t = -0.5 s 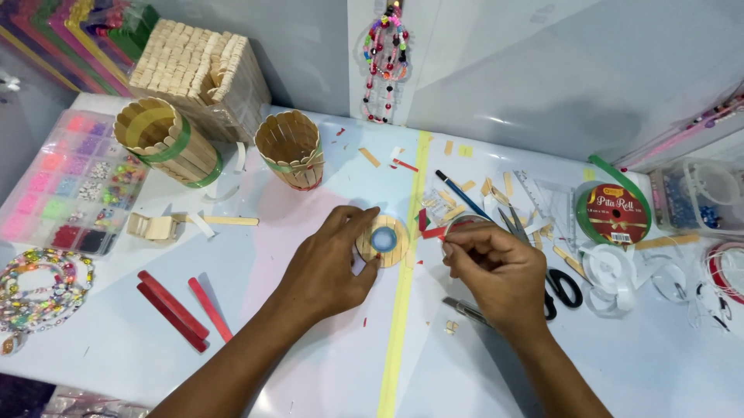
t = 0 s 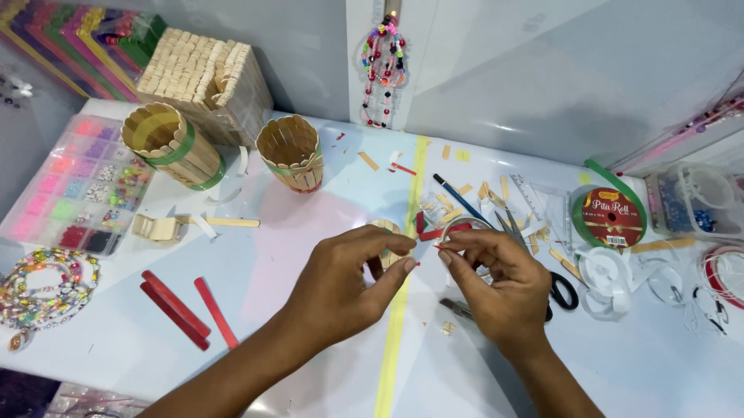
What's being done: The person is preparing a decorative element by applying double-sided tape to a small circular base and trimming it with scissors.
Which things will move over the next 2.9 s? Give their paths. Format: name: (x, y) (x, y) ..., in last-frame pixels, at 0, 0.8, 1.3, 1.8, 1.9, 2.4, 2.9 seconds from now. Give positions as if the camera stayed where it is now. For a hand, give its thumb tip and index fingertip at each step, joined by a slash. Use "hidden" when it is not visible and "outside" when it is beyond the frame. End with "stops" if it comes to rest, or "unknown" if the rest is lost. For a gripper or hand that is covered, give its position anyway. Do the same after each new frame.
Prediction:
white double-sided tape roll: (465, 238) (465, 238) (465, 238) (481, 251) (486, 250) (518, 256) (533, 254)
small red ribbon piece: (415, 264) (447, 241) (460, 236) (472, 231) (474, 230) (484, 188) (477, 213)
left hand: (412, 265)/(413, 251) (442, 250)/(444, 244) (448, 243)/(430, 255) (448, 235)/(436, 248) (463, 237)/(448, 248) (482, 198)/(480, 185) (468, 215)/(463, 223)
right hand: (444, 254)/(452, 240) (453, 252)/(454, 242) (512, 239)/(511, 234) (504, 222)/(499, 218) (510, 217)/(506, 216) (543, 212)/(540, 211) (554, 205)/(550, 204)

